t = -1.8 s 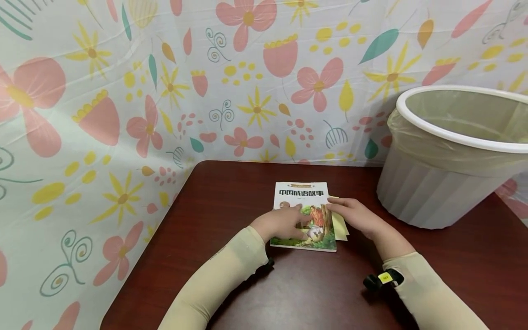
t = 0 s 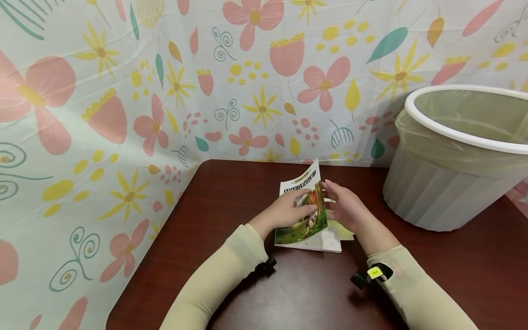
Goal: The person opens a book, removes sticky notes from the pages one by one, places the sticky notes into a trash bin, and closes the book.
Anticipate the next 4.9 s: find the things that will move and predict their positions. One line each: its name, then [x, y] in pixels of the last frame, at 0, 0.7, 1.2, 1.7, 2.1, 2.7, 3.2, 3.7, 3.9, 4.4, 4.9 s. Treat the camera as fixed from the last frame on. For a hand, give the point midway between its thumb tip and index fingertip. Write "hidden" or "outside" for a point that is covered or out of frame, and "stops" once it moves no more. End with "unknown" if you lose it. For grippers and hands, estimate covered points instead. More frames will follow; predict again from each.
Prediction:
illustrated paperback book: [305, 213] [295, 211] [285, 209] stops
left hand: [323, 197] [287, 170] [253, 160] [248, 167] [255, 183] [261, 197] [264, 210] [270, 205] [274, 202] [285, 189] [308, 177]
right hand: [329, 181] [288, 191] [279, 211] [270, 226] [269, 234] [270, 239] [283, 229] [318, 218] [325, 218] [332, 212] [336, 209]

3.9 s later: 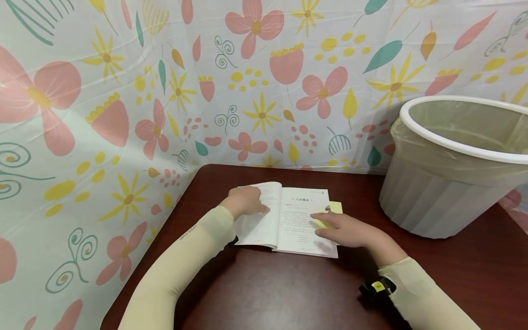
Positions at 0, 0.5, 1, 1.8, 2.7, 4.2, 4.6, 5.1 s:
yellow sticky note: [323, 221] [323, 221] [323, 221] [323, 221] [323, 221] [332, 222] stops
left hand: [271, 207] [282, 194] [305, 183] [320, 207] [322, 202] stops
right hand: [322, 224] [329, 217] [333, 214] [338, 213] [342, 212] [337, 216] [337, 218] [336, 221]

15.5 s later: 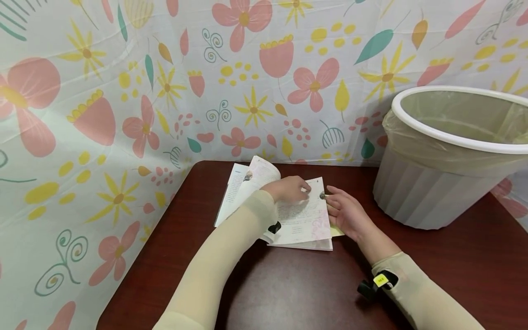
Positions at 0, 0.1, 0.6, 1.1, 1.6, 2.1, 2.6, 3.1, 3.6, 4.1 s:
left hand: [318, 194] [319, 193] [314, 193] [296, 197] [276, 200] [263, 200] [250, 199] [243, 194] [252, 200] [257, 200]
right hand: [336, 191] [338, 190] [333, 184] [314, 176] [291, 179] [270, 200] [263, 217] [261, 228] [262, 233] [265, 239]

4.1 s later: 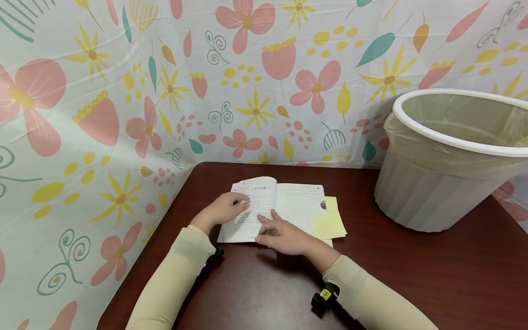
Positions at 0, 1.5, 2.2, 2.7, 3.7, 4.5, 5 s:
left hand: [258, 201] [274, 201] [285, 191] [307, 184] [323, 204] stops
right hand: [267, 241] [295, 227] [326, 218] [330, 220] [338, 217] stops

